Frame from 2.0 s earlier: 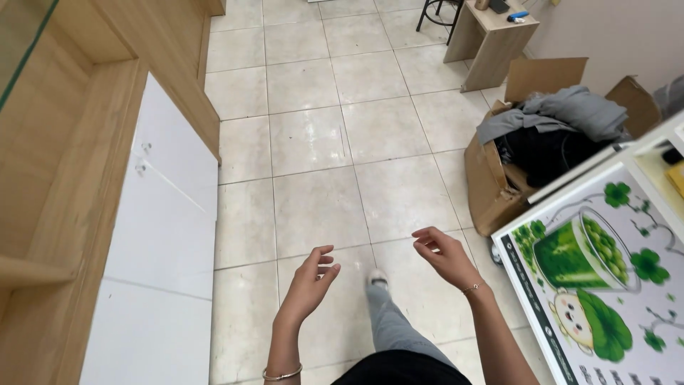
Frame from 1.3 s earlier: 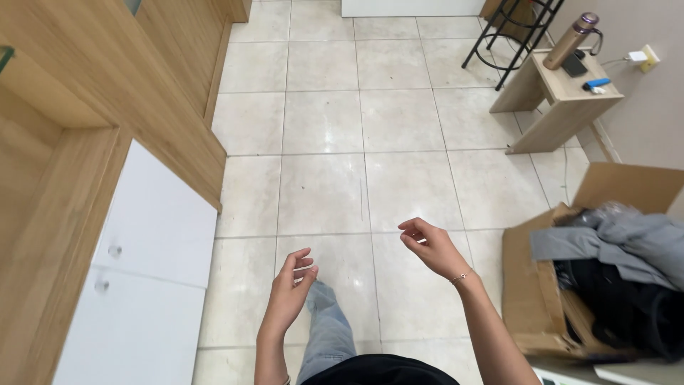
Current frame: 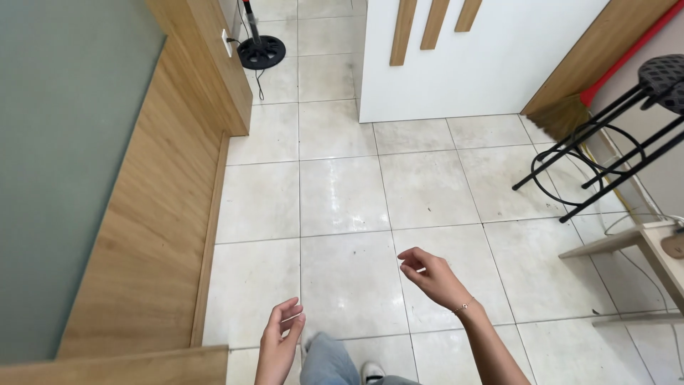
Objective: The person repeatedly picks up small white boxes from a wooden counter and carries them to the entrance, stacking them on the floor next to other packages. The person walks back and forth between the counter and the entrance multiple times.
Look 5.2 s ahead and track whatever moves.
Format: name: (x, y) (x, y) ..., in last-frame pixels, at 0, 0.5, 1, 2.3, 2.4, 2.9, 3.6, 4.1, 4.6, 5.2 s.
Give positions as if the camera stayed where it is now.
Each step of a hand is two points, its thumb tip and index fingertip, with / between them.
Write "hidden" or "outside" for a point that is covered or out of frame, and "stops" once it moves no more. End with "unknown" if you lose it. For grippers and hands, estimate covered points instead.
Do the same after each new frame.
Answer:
left hand: (302, 316)/(297, 301) (258, 161)/(258, 154) (261, 72)/(255, 69) outside outside outside outside outside outside outside
right hand: (403, 265)/(400, 261) (345, 138)/(347, 138) (326, 68)/(327, 70) outside outside outside outside outside outside outside

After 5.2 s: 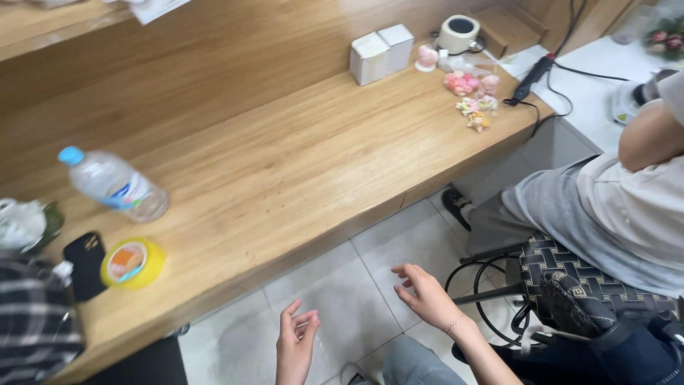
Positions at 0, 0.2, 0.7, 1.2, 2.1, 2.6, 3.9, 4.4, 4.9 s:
small white taped box: (369, 59) (369, 59) (369, 59) (365, 60) (338, 107) (304, 167) outside outside outside
left hand: (314, 316)/(296, 298) (324, 288)/(305, 270) (335, 217)/(330, 210) (342, 185)/(338, 181) (328, 166)/(320, 165) (320, 189)/(261, 199) outside outside outside
right hand: (395, 289)/(394, 274) (403, 245)/(406, 226) (391, 115)/(405, 103) (356, 80)/(385, 57) (364, 88)/(365, 81) (326, 148)/(302, 126) outside outside outside

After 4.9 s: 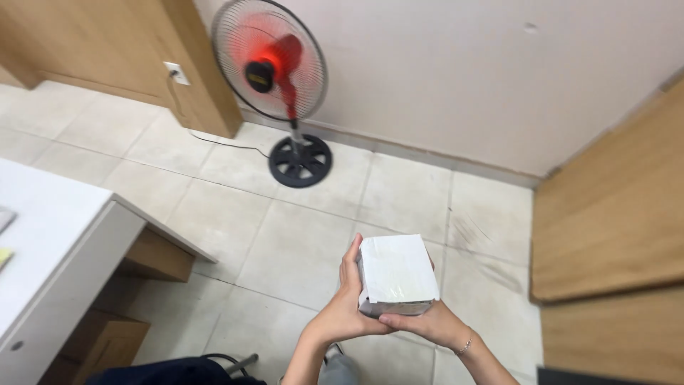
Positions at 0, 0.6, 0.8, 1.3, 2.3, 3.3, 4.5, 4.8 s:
small white taped box: (398, 275) (279, 156) (262, 118) (201, 107) (23, 47) outside outside outside
left hand: (394, 326)/(351, 233) (272, 181)/(234, 152) (211, 134)/(220, 142) (178, 113)/(185, 133) outside/(2, 65) outside outside outside
right hand: (386, 317)/(385, 287) (287, 191)/(290, 132) (266, 141)/(266, 92) (208, 113)/(198, 80) (25, 23)/(35, 43) outside outside outside

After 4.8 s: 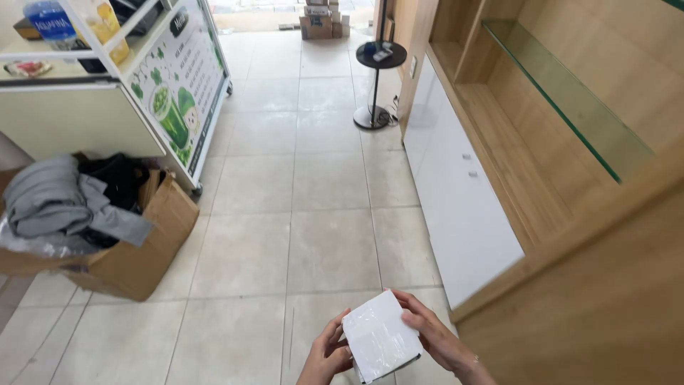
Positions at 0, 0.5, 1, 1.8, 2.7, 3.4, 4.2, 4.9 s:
small white taped box: (382, 336) (361, 200) (344, 114) (313, 32) outside outside outside outside
left hand: (349, 346)/(346, 311) (337, 201)/(338, 186) (327, 114)/(324, 116) (300, 27)/(303, 32) outside/(316, 4) outside outside outside
right hand: (405, 310)/(389, 294) (375, 185)/(368, 181) (354, 94)/(349, 101) (321, 22)/(322, 30) outside/(330, 0) outside outside outside

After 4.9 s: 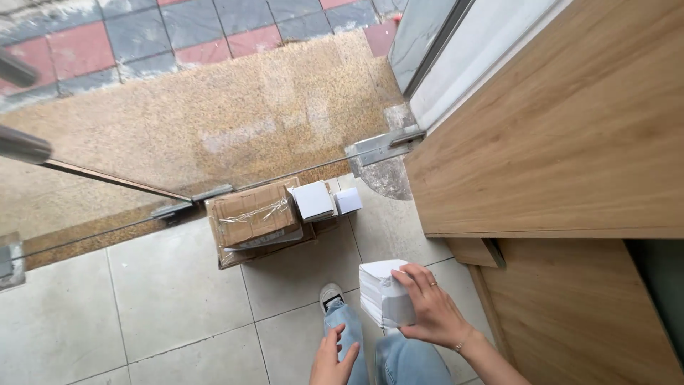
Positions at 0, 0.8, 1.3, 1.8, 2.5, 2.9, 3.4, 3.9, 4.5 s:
small white taped box: (386, 293) (355, 229) (347, 231) (352, 224) (352, 224) (352, 224) hidden hidden hidden
left hand: (358, 343)/(342, 324) (387, 343)/(381, 335) unknown
right hand: (403, 328)/(394, 271) (362, 244)/(352, 219) (355, 242)/(348, 221) (363, 239)/(353, 227) (359, 265)/(348, 242) (281, 305)/(258, 286) outside outside outside

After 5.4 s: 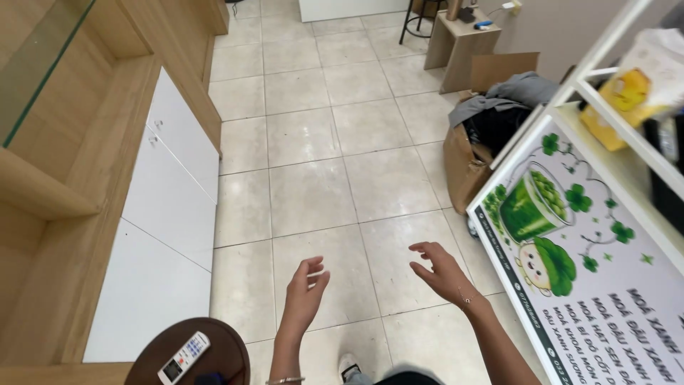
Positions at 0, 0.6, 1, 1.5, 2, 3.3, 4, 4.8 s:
left hand: (327, 272)/(320, 259) (308, 141)/(295, 135) (288, 93)/(278, 91) (254, 15)/(251, 16) outside outside outside outside
right hand: (410, 264)/(410, 250) (362, 126)/(361, 120) (337, 76)/(337, 72) (299, 15)/(301, 13) outside outside outside outside

